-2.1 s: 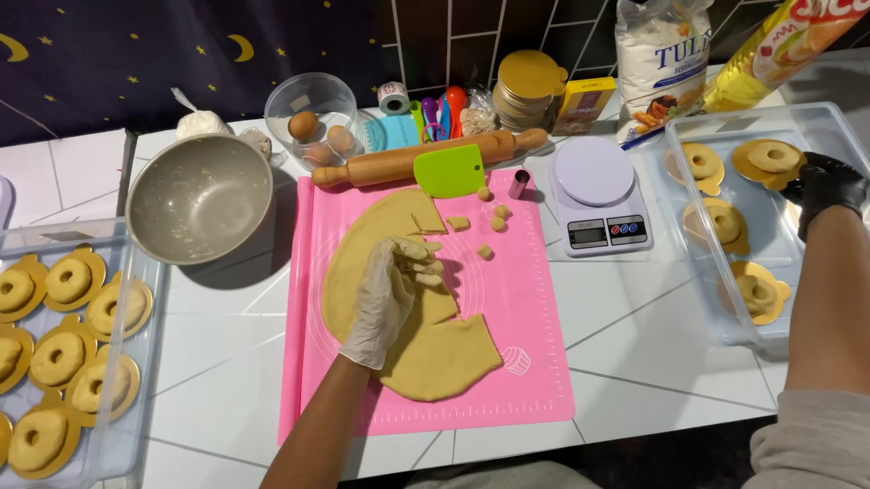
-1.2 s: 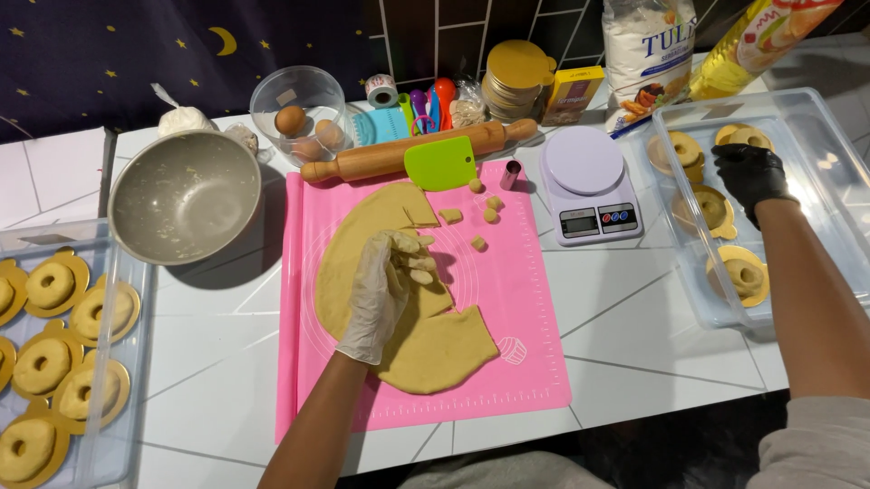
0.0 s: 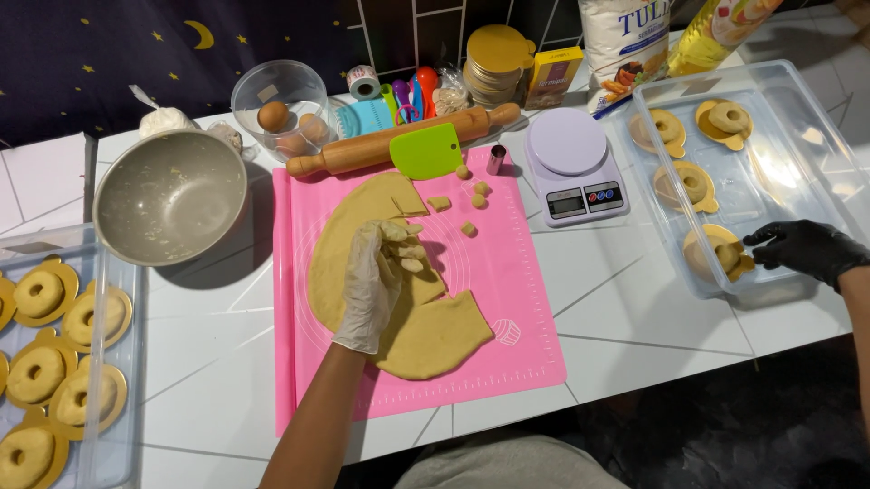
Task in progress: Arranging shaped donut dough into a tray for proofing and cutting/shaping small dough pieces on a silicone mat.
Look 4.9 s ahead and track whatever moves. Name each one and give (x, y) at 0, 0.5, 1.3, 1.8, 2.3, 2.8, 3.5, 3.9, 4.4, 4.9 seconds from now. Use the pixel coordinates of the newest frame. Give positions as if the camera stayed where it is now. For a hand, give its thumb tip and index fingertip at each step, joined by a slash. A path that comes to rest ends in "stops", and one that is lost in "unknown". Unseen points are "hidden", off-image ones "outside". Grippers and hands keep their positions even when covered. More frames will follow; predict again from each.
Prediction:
ring donut dough on gold board: (725, 121) (725, 121) (722, 116) (710, 117) stops
green dough scraper: (426, 151) (426, 151) (426, 151) (426, 151) (426, 151) (426, 151) (406, 165) (381, 172) (385, 183) (412, 165)
left hand: (373, 222)/(394, 241) (373, 224)/(398, 236) (372, 218)/(401, 231) (372, 221)/(398, 234) (370, 231)/(382, 227) (380, 235)/(371, 214) (376, 229)/(364, 196) (376, 231)/(366, 196) (375, 216)/(367, 177) (379, 198)/(371, 197)
right hand: (755, 251)/(744, 247) (734, 273)/(744, 246) (725, 140)/(746, 123) (703, 141)/(733, 124) (651, 124)/(646, 132) (469, 153)/(458, 116) (424, 164)/(422, 136) (397, 178)/(390, 145) (397, 187)/(388, 157) (428, 165)/(420, 131)

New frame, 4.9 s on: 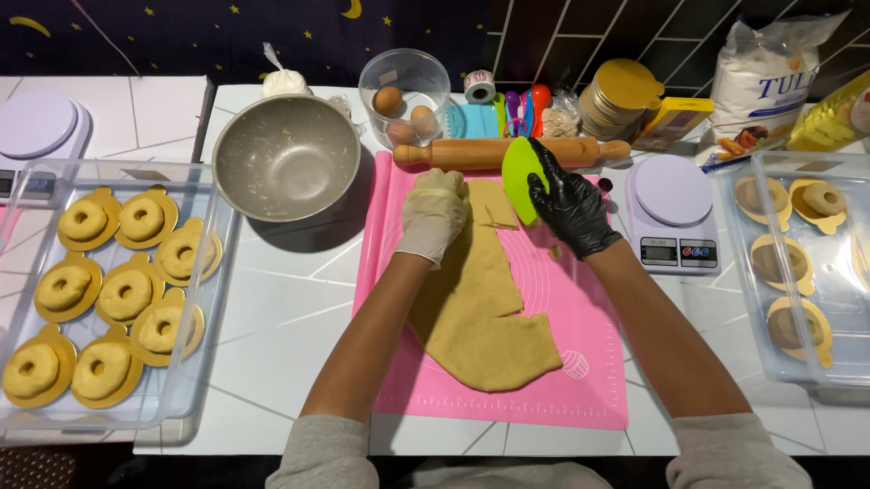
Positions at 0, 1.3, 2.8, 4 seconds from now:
green dough scraper: (523, 181) (545, 214) (502, 177) (485, 184)
wooden rolling pin: (511, 152) (555, 145) (563, 142) (563, 142)
left hand: (468, 202)/(460, 199) (483, 147)/(485, 138) (469, 175)/(465, 155) (470, 196)/(464, 192)
right hand: (535, 183)/(538, 150) (550, 223)/(563, 190) (511, 183)/(520, 161) (490, 193)/(488, 153)

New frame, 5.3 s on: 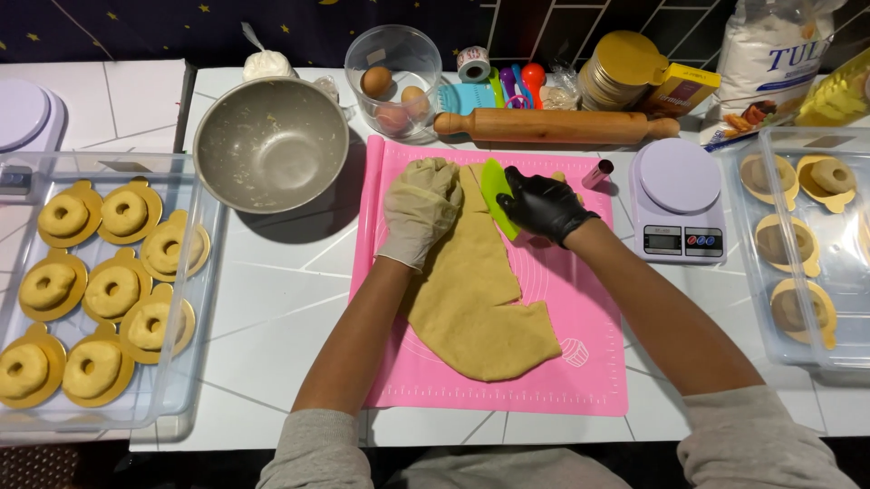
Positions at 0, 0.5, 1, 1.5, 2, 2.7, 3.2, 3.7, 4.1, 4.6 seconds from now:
green dough scraper: (499, 198) (473, 165) (537, 129) (524, 132) stops
long strip of dough: hidden (492, 192) (492, 192) (492, 192) (488, 189) (499, 193) (590, 229) (554, 265) (545, 259) (555, 277)
left hand: (458, 184)/(451, 173) (452, 182)/(449, 171) (451, 183)/(451, 172) (449, 183)/(446, 173) (450, 183)/(447, 171) (452, 185)/(447, 179) (490, 187)/(490, 177) (532, 241)/(543, 241) (516, 238)/(523, 234) (532, 285)/(545, 242)
right hand: (503, 202)/(508, 174) (477, 171)/(483, 139) (553, 139)/(553, 106) (540, 130)/(535, 102) (491, 185)/(481, 163) (495, 180)/(487, 164) (595, 214)/(599, 187) (658, 254)/(658, 241) (693, 272)/(694, 241) (690, 270)/(687, 250)

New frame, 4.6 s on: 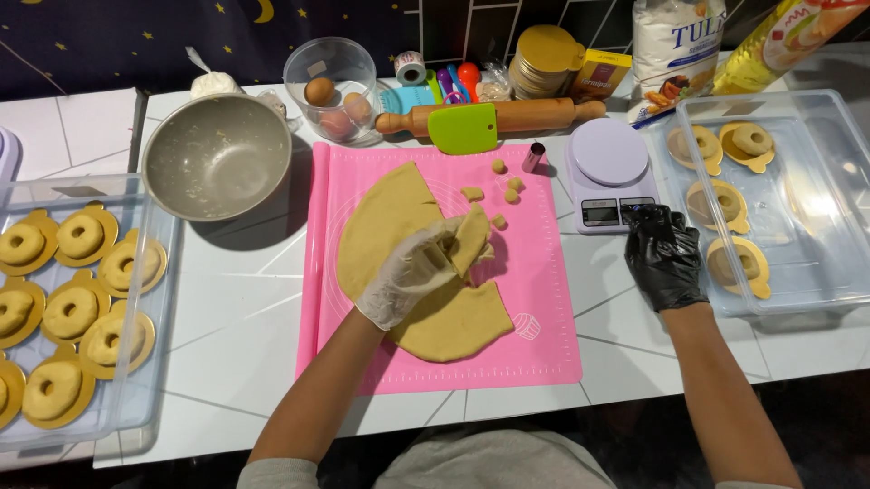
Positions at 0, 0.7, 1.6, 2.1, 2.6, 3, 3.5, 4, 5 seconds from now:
green dough scraper: (462, 128) (462, 128) (462, 128) (462, 128) (462, 128) (462, 128) (462, 128) (457, 134) (486, 288)
long strip of dough: (469, 240) (530, 223) (616, 141) stops
left hand: (458, 255)/(472, 218) (402, 204)/(476, 197) (411, 202)/(475, 201) (412, 202)/(473, 202) (404, 200)/(469, 198) (370, 197)/(421, 192) (377, 187)/(400, 191) (388, 196)/(404, 198) (465, 297)/(446, 254)
right hand: (629, 239)/(622, 220) (551, 217)/(555, 202) (640, 131)/(640, 123) (686, 116)/(667, 105) (680, 129)/(656, 118) (564, 178)/(566, 175) (509, 171)/(509, 163) (464, 150)/(456, 89) (492, 301)/(487, 269)

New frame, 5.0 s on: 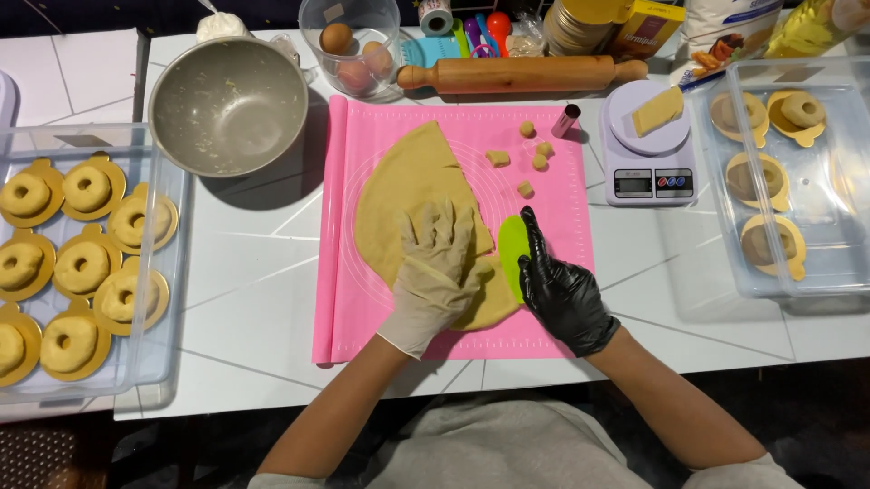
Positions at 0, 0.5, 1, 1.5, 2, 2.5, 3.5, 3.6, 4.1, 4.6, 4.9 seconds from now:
green dough scraper: (514, 255) (499, 229) (508, 270) (506, 271) (517, 245) (509, 247) (497, 105) (486, 91) (492, 85) stops
left hand: (491, 264)/(473, 219) (486, 262)/(466, 220) (487, 265)/(469, 216) (477, 254)/(456, 205) (490, 273)/(473, 218) (486, 262)/(473, 219) (458, 241)/(456, 227) (457, 236)/(452, 223) (459, 239)/(459, 226) (465, 243)/(462, 224) (465, 244)/(460, 222)
right hand: (520, 269)/(517, 236) (522, 235)/(505, 207) (533, 266)/(511, 243) (522, 274)/(507, 249) (534, 270)/(534, 234) (515, 267)/(510, 245) (521, 95)/(507, 81) (512, 76)/(492, 65) (504, 168)/(496, 149) (511, 272)/(511, 260) (526, 300)/(525, 295)

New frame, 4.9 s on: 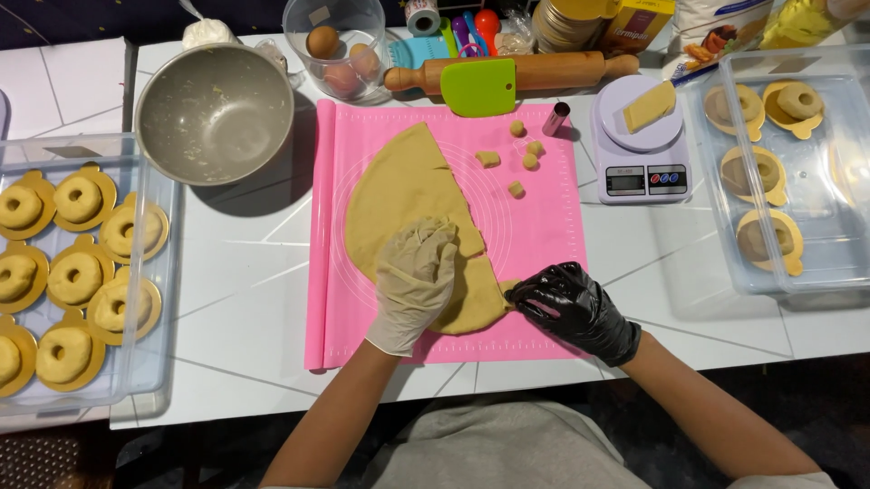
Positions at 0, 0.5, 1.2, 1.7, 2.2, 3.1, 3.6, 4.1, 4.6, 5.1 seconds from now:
green dough scraper: (478, 86) (478, 86) (478, 86) (478, 86) (478, 86) (478, 86) (478, 86) (481, 98) (529, 220) (501, 182)
short strip of dough: (513, 293) (521, 299) (657, 96) (657, 96) (657, 96) (519, 209) (525, 227) (521, 231) (512, 232) (506, 232)
left hand: (454, 247)/(448, 226) (443, 207)/(445, 201) (411, 182)/(423, 181) (402, 179)/(418, 180) (401, 180)/(419, 186) (507, 235)/(489, 196) (507, 235)/(504, 233) (502, 248)/(498, 237) stops
right hand: (515, 303)/(514, 298) (510, 306)/(511, 279) (665, 91)/(677, 72) (809, 92)/(765, 74) (727, 105)/(725, 82) (543, 192)/(546, 178) (539, 138)/(550, 124) (499, 107)/(504, 88) (538, 236)/(541, 211) (516, 184)/(514, 153)

